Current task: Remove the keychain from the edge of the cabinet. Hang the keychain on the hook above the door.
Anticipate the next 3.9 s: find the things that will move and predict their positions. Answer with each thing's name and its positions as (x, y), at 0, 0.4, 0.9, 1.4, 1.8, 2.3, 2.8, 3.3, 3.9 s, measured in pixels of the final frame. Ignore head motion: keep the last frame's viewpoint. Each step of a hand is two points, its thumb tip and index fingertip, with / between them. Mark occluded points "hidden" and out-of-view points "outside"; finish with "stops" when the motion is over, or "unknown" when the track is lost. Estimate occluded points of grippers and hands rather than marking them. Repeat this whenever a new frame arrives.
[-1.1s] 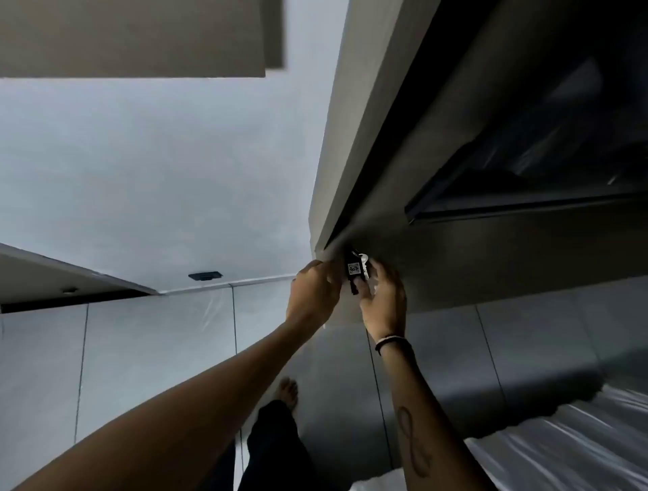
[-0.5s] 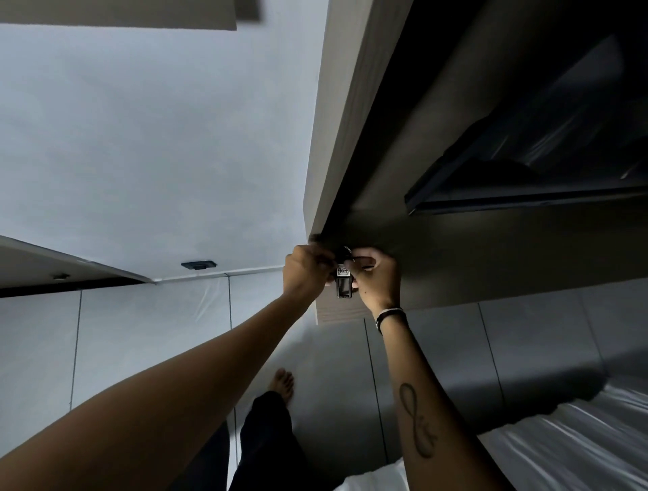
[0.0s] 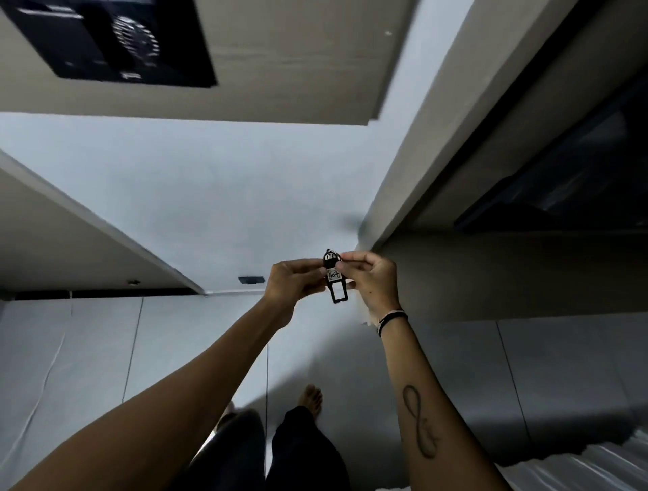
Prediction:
black keychain with white label: (334, 275) (194, 224) outside hidden hidden outside outside outside outside
left hand: (324, 274)/(328, 267) (176, 221)/(182, 214) outside unknown
right hand: (339, 267)/(342, 260) (203, 217)/(208, 204) outside unknown

